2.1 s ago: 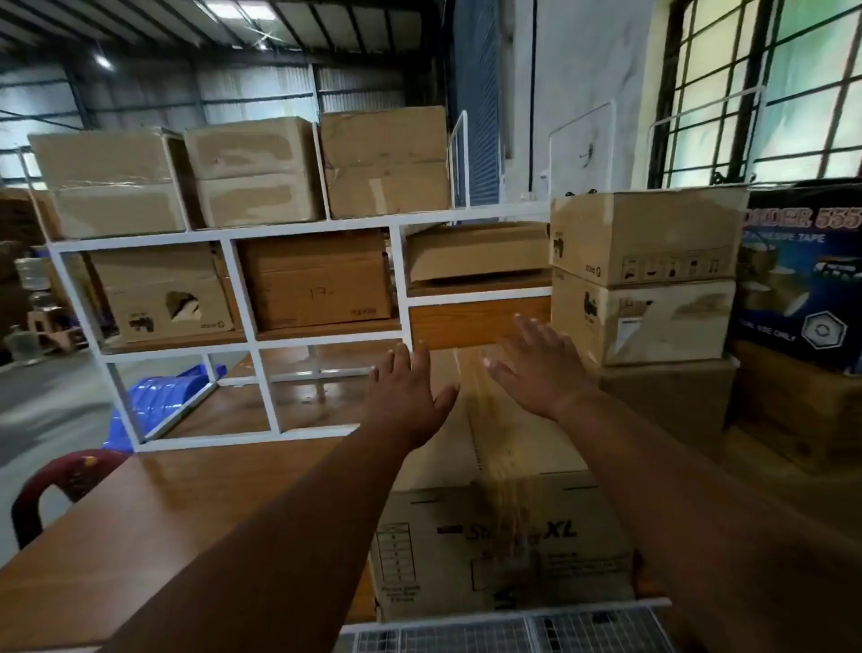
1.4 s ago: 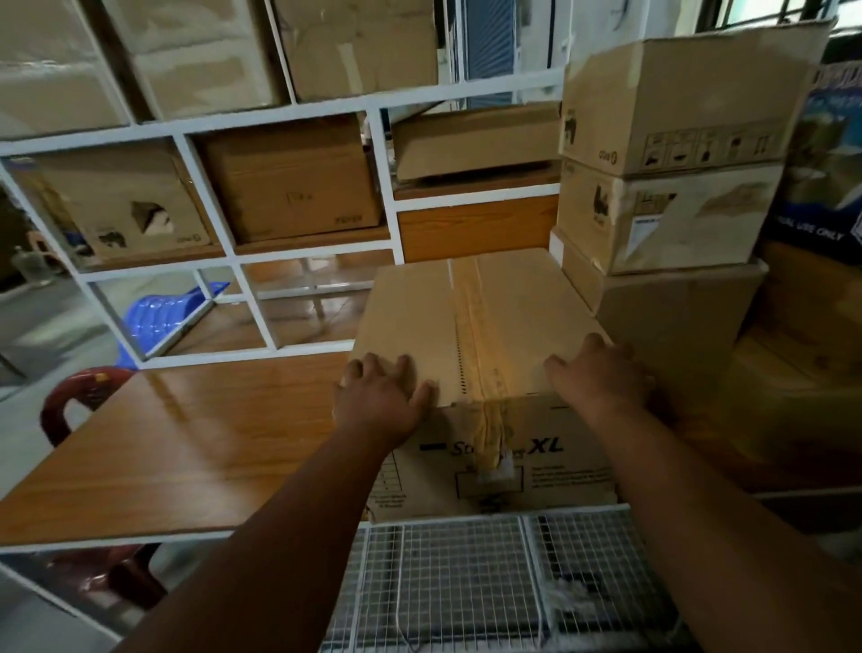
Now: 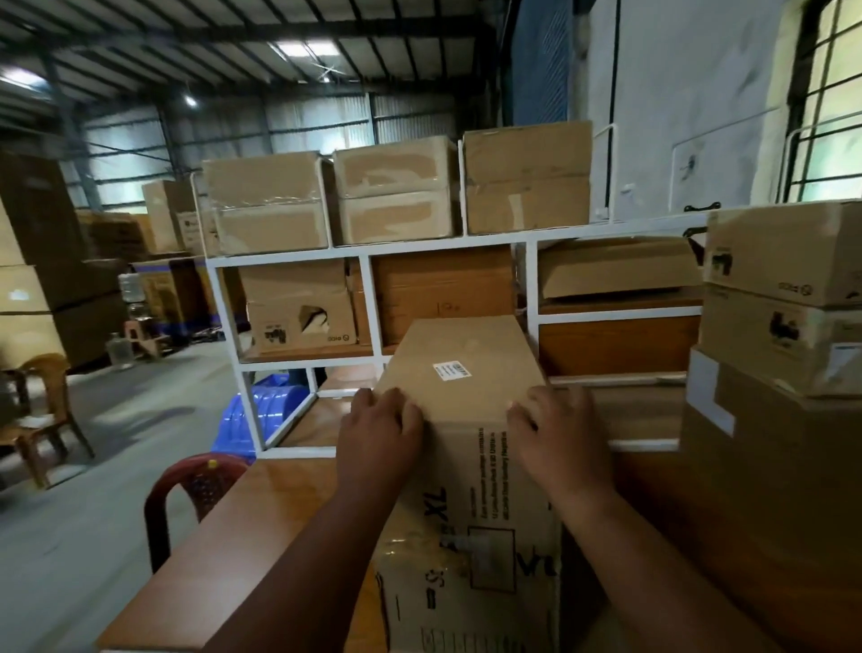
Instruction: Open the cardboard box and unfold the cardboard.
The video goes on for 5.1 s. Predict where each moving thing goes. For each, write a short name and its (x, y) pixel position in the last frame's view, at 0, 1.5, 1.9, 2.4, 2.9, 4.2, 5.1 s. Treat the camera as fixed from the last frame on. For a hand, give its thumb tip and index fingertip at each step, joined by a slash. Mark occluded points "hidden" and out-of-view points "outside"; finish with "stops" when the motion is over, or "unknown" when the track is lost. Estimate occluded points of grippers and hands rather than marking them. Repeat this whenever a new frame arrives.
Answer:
large XL-printed cardboard box: (465, 471) (384, 537) (389, 532) (401, 546) (448, 539) (464, 534) (294, 568)
left hand: (413, 400)/(411, 406) (217, 565)/(222, 579) (306, 598)/(271, 554) (417, 593)/(401, 556) (587, 562)/(541, 519) (436, 509)/(410, 487) (205, 527)/(168, 515)
right hand: (514, 403)/(524, 399) (332, 548)/(357, 556) (353, 515)/(393, 497) (441, 527)/(462, 489) (556, 501)/(577, 486) (570, 483)/(586, 464) (410, 507)/(444, 475)

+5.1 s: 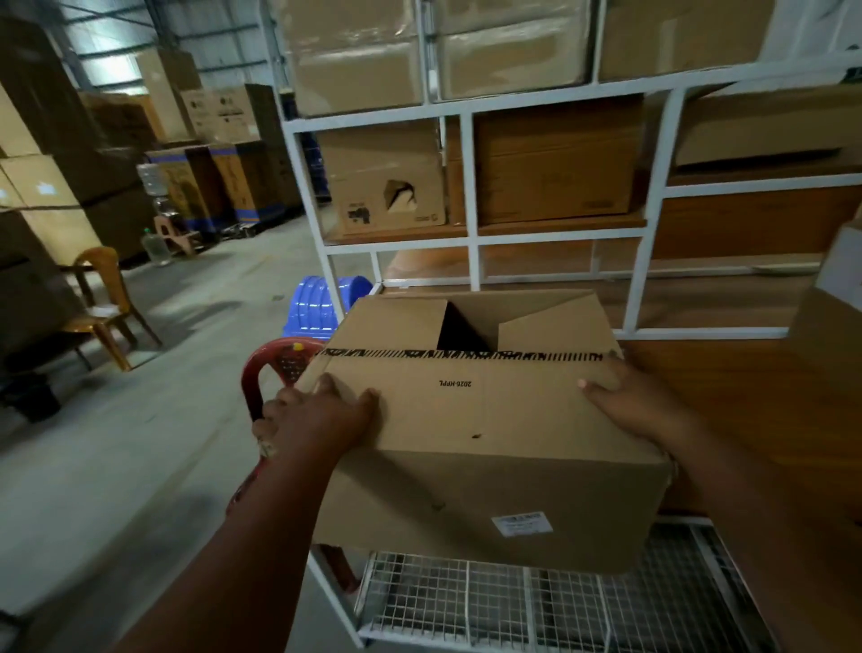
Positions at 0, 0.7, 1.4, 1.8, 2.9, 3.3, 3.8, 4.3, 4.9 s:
large XL-printed cardboard box: (482, 424) (409, 378) (380, 371) (372, 370) (329, 375) (352, 389) (334, 379) (307, 387) (311, 378)
left hand: (378, 388)/(328, 379) (333, 358)/(307, 351) (308, 355)/(286, 337) (337, 352)/(329, 329) (297, 440)/(318, 401) (298, 396)/(281, 363) (248, 398)/(217, 364) (204, 439)/(189, 404) (395, 388)/(386, 386)
right hand: (576, 375)/(597, 348) (495, 330)/(521, 315) (463, 337)/(493, 322) (361, 325)/(379, 313) (370, 420)/(374, 381) (321, 399)/(343, 370) (260, 361)/(281, 331) (172, 396)/(190, 394) (423, 397)/(432, 395)

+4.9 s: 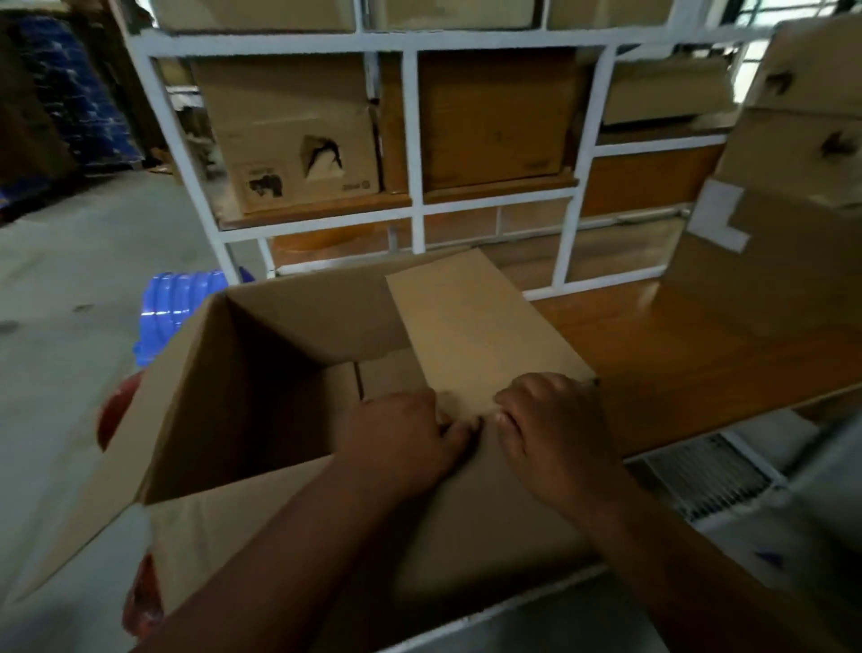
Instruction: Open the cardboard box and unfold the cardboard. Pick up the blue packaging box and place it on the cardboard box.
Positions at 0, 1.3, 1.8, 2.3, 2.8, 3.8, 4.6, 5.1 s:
large XL-printed cardboard box: (357, 431) (391, 410) outside stops
left hand: (476, 412)/(436, 409) (632, 396)/(618, 366) (694, 446)/(682, 381) outside outside outside outside outside
right hand: (502, 413)/(498, 406) (630, 390)/(608, 382) (683, 411)/(666, 397) outside outside outside outside outside

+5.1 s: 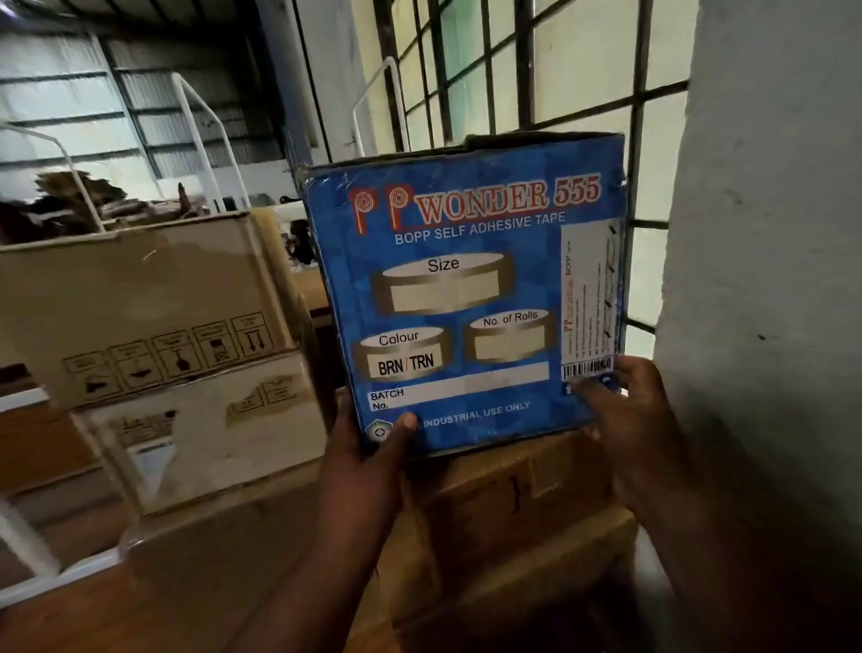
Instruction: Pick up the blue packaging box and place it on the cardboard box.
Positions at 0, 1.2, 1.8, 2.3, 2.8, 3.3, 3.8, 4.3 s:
blue Wonder 555 tape box: (469, 294) outside (90, 6) (84, 2) (169, 145) stops
taped orange-brown cardboard box: (498, 498) (498, 498) (498, 498) (498, 498) (498, 498) (502, 446) (515, 441) (503, 445)
left hand: (409, 418)/(378, 385) outside outside outside (390, 501)/(357, 461) (430, 480)/(436, 495) (441, 465)/(451, 485) (440, 456)/(447, 484)
right hand: (574, 378)/(599, 357) outside (174, 130)/(197, 98) (185, 169)/(238, 134) (507, 434)/(526, 405) (607, 467)/(621, 458) (580, 459)/(641, 440) (590, 468)/(629, 455)

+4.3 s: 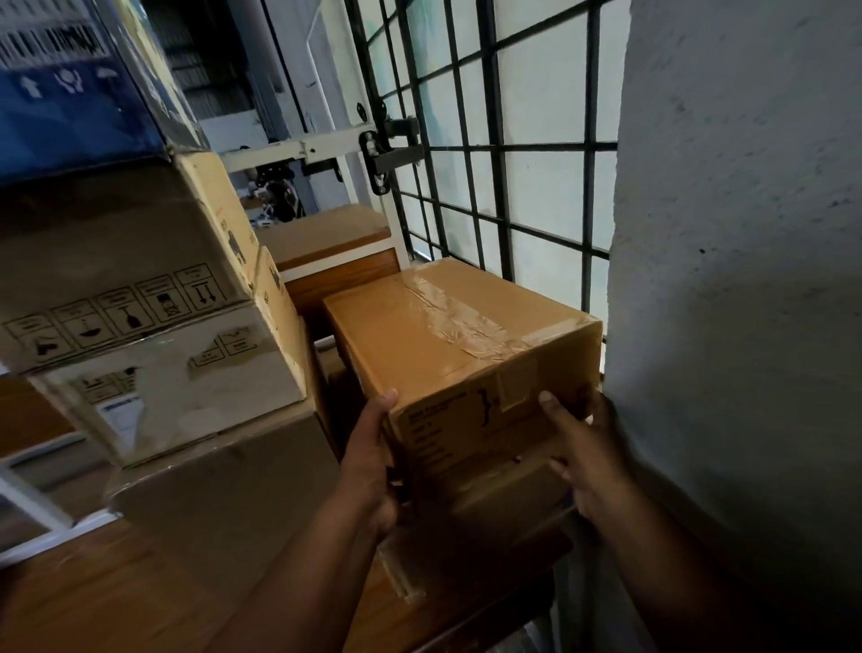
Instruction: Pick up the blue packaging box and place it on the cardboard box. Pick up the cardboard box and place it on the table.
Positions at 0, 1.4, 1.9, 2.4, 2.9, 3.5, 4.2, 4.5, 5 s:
taped orange-brown cardboard box: (465, 377) outside outside outside outside outside (90, 602) (96, 592) (84, 641)
left hand: (398, 387)/(413, 415) outside unknown

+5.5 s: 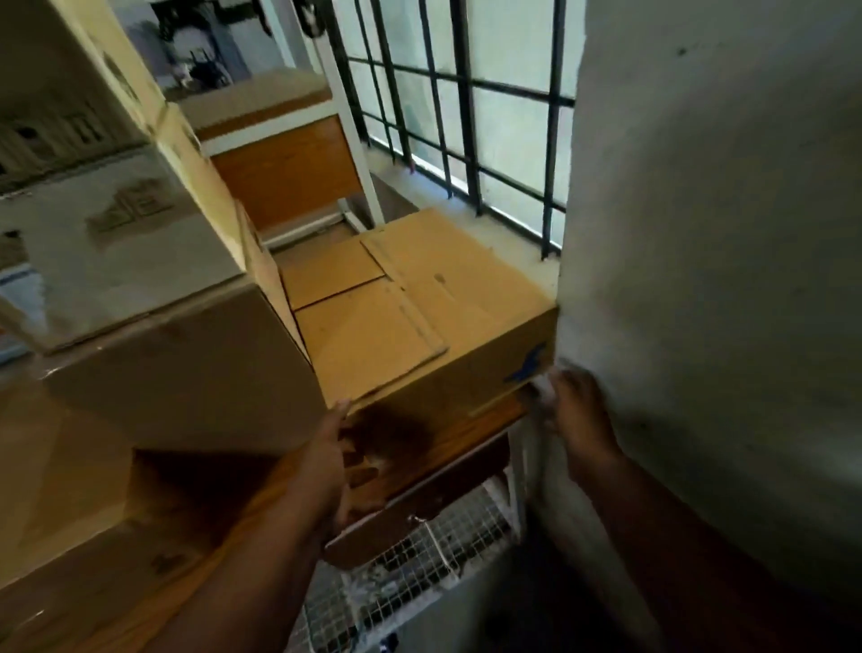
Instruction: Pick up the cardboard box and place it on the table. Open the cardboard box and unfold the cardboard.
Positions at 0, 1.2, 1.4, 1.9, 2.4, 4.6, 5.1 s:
cardboard box with blue f logo: (411, 323) (413, 325) (428, 339) (456, 377) (537, 501) outside outside
left hand: (351, 394)/(365, 422) (326, 363)/(357, 386) (340, 386)/(365, 402) (357, 459)/(389, 475) outside unknown
right hand: (552, 368)/(545, 371) (520, 296)/(530, 328) (540, 318)/(544, 346) (603, 379)/(589, 392) outside outside outside

